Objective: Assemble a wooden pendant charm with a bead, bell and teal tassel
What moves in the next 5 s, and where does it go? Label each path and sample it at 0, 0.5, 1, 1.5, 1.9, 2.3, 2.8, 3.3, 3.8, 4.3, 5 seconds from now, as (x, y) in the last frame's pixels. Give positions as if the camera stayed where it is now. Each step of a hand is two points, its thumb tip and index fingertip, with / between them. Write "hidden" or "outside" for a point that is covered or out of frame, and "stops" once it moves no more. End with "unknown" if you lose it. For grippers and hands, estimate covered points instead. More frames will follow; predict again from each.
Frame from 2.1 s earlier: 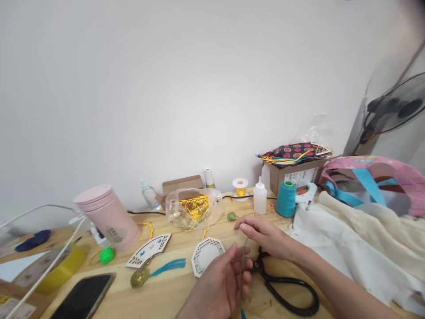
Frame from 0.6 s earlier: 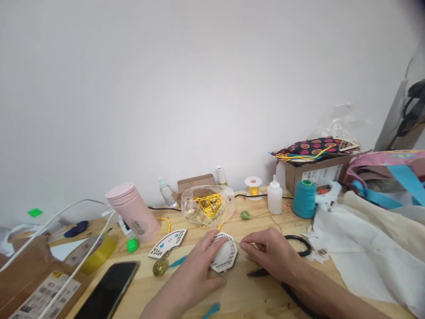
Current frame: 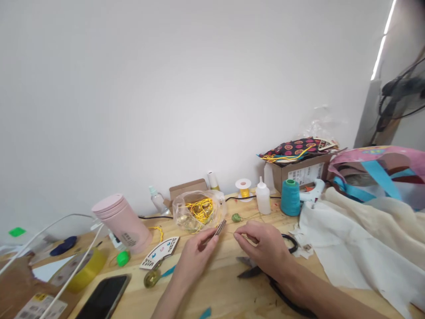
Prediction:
octagonal wooden pendant with yellow loop: (219, 229) (226, 233) (227, 234) (229, 232) (229, 231) (228, 234) (207, 243) (222, 267) (223, 253) (210, 292) (216, 289)
thin olive-green cord: (233, 234) (233, 241) (232, 239) (231, 239) (230, 239) (227, 239) (213, 230) (231, 234) (235, 236) (237, 248) (239, 246)
left hand: (218, 235)/(221, 229) (222, 236)/(222, 255) (226, 238)/(227, 256) (229, 242)/(234, 254) (229, 241)/(234, 233) (226, 237)/(232, 236) (199, 227)/(200, 223) (228, 228)/(232, 235) (239, 248)/(244, 229) (232, 256)/(235, 275) (228, 256)/(230, 274)
right hand: (240, 234)/(236, 239) (237, 240)/(234, 245) (237, 238)/(236, 245) (236, 238)/(235, 244) (236, 238)/(234, 243) (234, 242)/(232, 248) (236, 241)/(226, 234) (226, 253)/(223, 255) (235, 232)/(240, 251) (240, 234)/(242, 241) (245, 231)/(245, 228)

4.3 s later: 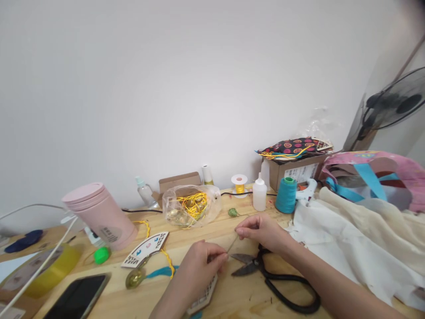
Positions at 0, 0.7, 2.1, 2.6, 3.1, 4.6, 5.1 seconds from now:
thin olive-green cord: (232, 245) (233, 243) (234, 241) (238, 236) (233, 237) (237, 237) (234, 239)
left hand: (227, 253)/(229, 273) (223, 254)/(224, 272) (239, 245)/(247, 244) (233, 236)/(235, 242) (235, 239)/(242, 245) (238, 240)/(241, 250) (232, 237)/(235, 246)
right hand: (236, 230)/(238, 238) (240, 227)/(239, 224) (234, 234)/(235, 243) (282, 286)/(266, 271) (232, 238)/(233, 257) (245, 237)/(240, 236) (294, 285)/(270, 276)

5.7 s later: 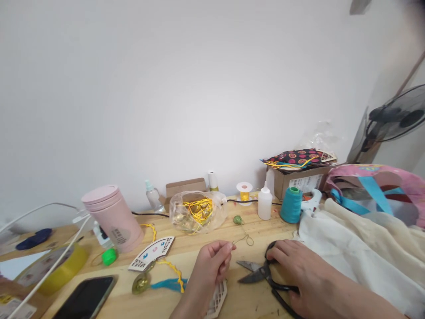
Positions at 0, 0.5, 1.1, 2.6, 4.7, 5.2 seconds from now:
octagonal wooden pendant with yellow loop: (216, 299) (216, 299) (216, 299) (216, 299) (219, 250) (231, 269)
thin olive-green cord: (238, 241) (230, 242) (230, 240) (229, 244) (237, 231) (240, 248)
large black scissors: (271, 275) (276, 275) (265, 277) (253, 272) (295, 266) (295, 266)
left hand: (233, 243)/(235, 250) (230, 240)/(228, 250) (227, 237)/(226, 245) (231, 241)/(229, 250) (229, 244)/(230, 265) (240, 248)/(246, 270)
right hand: (298, 288)/(269, 264) (267, 280)/(259, 270) (250, 272)/(258, 287) (240, 269)/(246, 286) (234, 237)/(232, 247) (240, 273)/(232, 278)

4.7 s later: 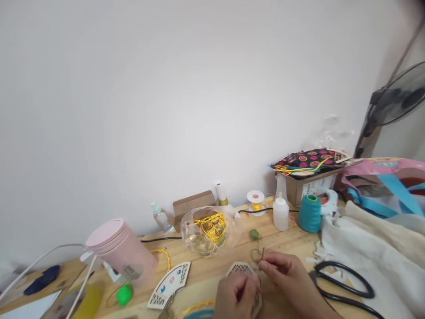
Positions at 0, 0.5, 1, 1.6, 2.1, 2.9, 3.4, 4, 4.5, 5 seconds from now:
octagonal wooden pendant with yellow loop: (244, 282) (265, 311) outside (256, 300) (241, 286) (231, 282) (231, 282) (231, 282) (238, 278) (245, 274)
thin olive-green cord: (260, 256) (269, 282) outside (267, 280) hidden hidden hidden hidden (243, 266) (243, 254)
left hand: (253, 272)/(257, 295) (273, 289)/(282, 312) outside/(284, 318) outside/(256, 298) (246, 308)/(249, 299) unknown
right hand: (258, 264)/(258, 276) outside (289, 318)/(277, 308) (270, 286)/(262, 286) unknown

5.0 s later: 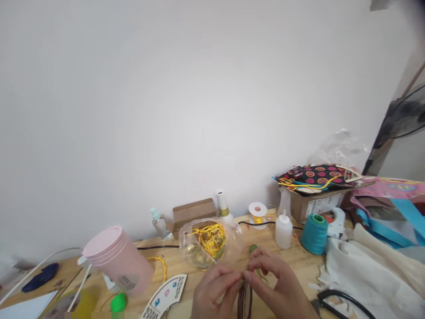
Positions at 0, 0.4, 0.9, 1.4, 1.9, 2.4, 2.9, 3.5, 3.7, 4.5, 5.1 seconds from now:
octagonal wooden pendant with yellow loop: (244, 301) (243, 301) (245, 315) (243, 310) (240, 312) (242, 308) (241, 297) (243, 299) (242, 298) (239, 307) (244, 311)
thin olive-green cord: (243, 277) (235, 281) (237, 292) (234, 283) (232, 283) (235, 284) (238, 282) (240, 283) (239, 281) (239, 280) (241, 285)
left hand: (241, 278)/(247, 275) (237, 281)/(238, 282) (242, 291)/(245, 294) (238, 286)/(237, 296) (233, 288)/(234, 296) (237, 289)/(244, 296) (241, 287)/(246, 289) (236, 281)/(236, 288) (235, 283)/(236, 289) (238, 287)/(243, 285) (243, 293)/(249, 294)
right hand: (246, 271)/(248, 279) (237, 276)/(238, 282) (234, 288)/(238, 291) (239, 276)/(237, 278) (240, 291)/(239, 300) (246, 288)/(243, 294) (247, 285)/(240, 291) (243, 281)/(246, 287) (242, 278)/(243, 283) (240, 282)/(242, 288) (243, 285)/(243, 292)

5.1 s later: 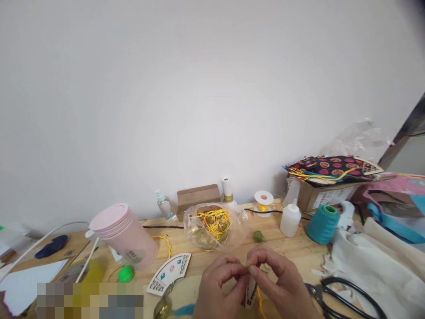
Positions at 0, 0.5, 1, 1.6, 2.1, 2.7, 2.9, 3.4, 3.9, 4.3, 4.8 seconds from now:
octagonal wooden pendant with yellow loop: (251, 291) (259, 301) (269, 312) outside outside outside outside (306, 286) (277, 310) outside outside
thin olive-green cord: (248, 267) (252, 265) (254, 260) (260, 262) (262, 264) (273, 272) (272, 266) (301, 228) (298, 290) (276, 284) (282, 280)
left hand: (249, 274)/(255, 275) (256, 287)/(254, 288) (262, 286)/(261, 286) (260, 283)/(267, 290) (266, 286)/(269, 292) (260, 275)/(267, 276) (261, 264)/(267, 268) (275, 278)/(272, 273) (245, 262)/(243, 275) (261, 274)/(263, 268) (287, 288)/(287, 278)
right hand: (250, 266)/(251, 273) (251, 256)/(252, 259) (251, 249)/(254, 256) (257, 251)/(262, 259) (260, 250)/(266, 264) (280, 264)/(276, 263) (282, 251)/(281, 254) (310, 216)/(306, 210) (304, 285)/(301, 277) (284, 291)/(273, 269) (289, 288)/(284, 281)

